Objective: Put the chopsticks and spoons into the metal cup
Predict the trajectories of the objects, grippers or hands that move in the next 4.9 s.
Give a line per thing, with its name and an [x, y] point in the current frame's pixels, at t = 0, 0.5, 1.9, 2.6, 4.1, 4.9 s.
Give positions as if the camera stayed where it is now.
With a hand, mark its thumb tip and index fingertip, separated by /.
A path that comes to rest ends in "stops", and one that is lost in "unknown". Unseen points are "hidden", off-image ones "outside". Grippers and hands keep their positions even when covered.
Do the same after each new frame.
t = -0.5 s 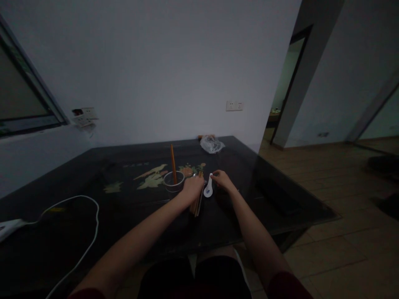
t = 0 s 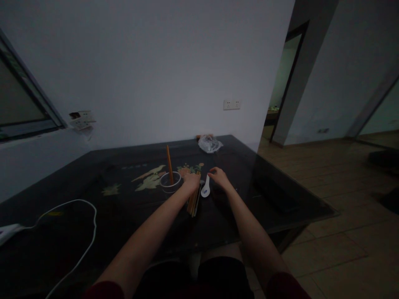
bunch of wooden chopsticks: [193, 196] hidden [176, 176] [175, 184] [154, 153] [165, 167]
right hand: [208, 174]/[210, 172] [208, 174]/[209, 172] [176, 196]/[179, 198] [175, 200]/[176, 204] [174, 193]/[177, 170] [168, 196]/[172, 174]

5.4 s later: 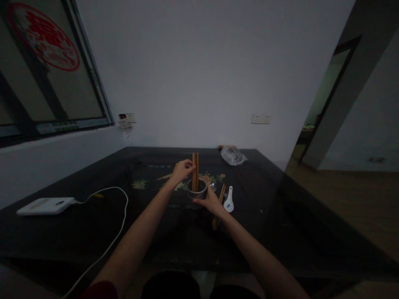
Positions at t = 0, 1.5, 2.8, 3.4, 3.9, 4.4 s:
left hand: [196, 167]/[194, 167] [196, 169]/[194, 168] [188, 194]/[193, 193] [211, 223]/[217, 225] stops
right hand: [193, 201]/[199, 181] [193, 201]/[199, 180] [225, 187]/[221, 183] [222, 193]/[224, 193] [216, 196]/[222, 194] [219, 195]/[221, 194]

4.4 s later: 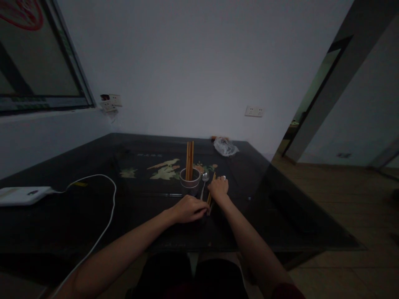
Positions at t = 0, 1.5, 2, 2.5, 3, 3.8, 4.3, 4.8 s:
bunch of wooden chopsticks: [210, 196] [205, 183] [205, 178] [207, 177] [208, 179] stops
left hand: [205, 210]/[209, 213] [209, 203]/[207, 201] [203, 202]/[205, 201] [203, 202]/[207, 200] [203, 204]/[206, 202] [202, 204]/[207, 203] [201, 202]/[206, 198] [182, 175]/[178, 163]
right hand: [211, 184]/[213, 184] [204, 176]/[206, 179] [202, 178]/[201, 175] [205, 177]/[203, 174] [206, 177]/[204, 174] [204, 180]/[204, 180] [207, 177]/[208, 181] [208, 176]/[210, 180]

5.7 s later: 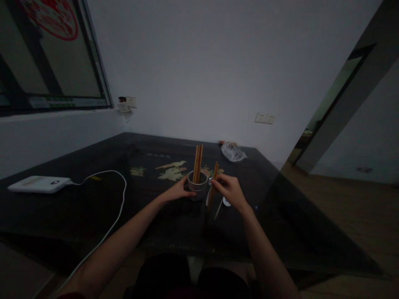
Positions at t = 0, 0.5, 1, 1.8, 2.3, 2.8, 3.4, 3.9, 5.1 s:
bunch of wooden chopsticks: [213, 187] [225, 164] [208, 158] [203, 167] stops
right hand: [212, 181]/[214, 187] [225, 157]/[226, 164] [207, 149]/[209, 156] [200, 161]/[203, 165] [201, 161]/[203, 165] [199, 163]/[202, 165] [199, 164]/[200, 164] [199, 164]/[200, 163] [195, 161]/[195, 161]

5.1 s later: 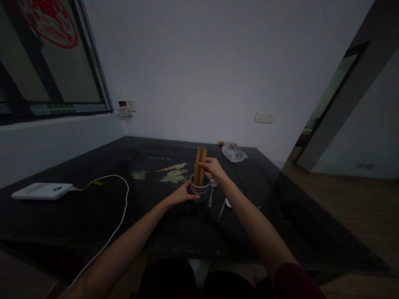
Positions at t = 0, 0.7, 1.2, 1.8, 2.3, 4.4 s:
left hand: [200, 198]/[199, 181] [199, 198]/[199, 180] [196, 191]/[196, 173] [190, 172]/[192, 173] [234, 189]/[235, 186] unknown
right hand: [197, 163]/[197, 163] [203, 164]/[203, 160] [231, 182]/[231, 180] [233, 182]/[232, 182] [235, 183]/[234, 183] [235, 185]/[233, 185]

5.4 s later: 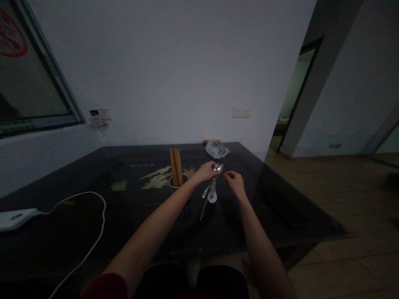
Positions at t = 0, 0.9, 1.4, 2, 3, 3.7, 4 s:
metal spoon: [213, 178] [166, 160] [164, 165] [170, 172] [173, 177] stops
left hand: [219, 174]/[217, 170] [167, 158]/[167, 157] [164, 163]/[164, 164] [172, 170]/[171, 171] [172, 175]/[172, 177] stops
right hand: [225, 175]/[223, 176] [182, 198]/[183, 178] [178, 198]/[181, 178] [177, 198]/[183, 180] stops

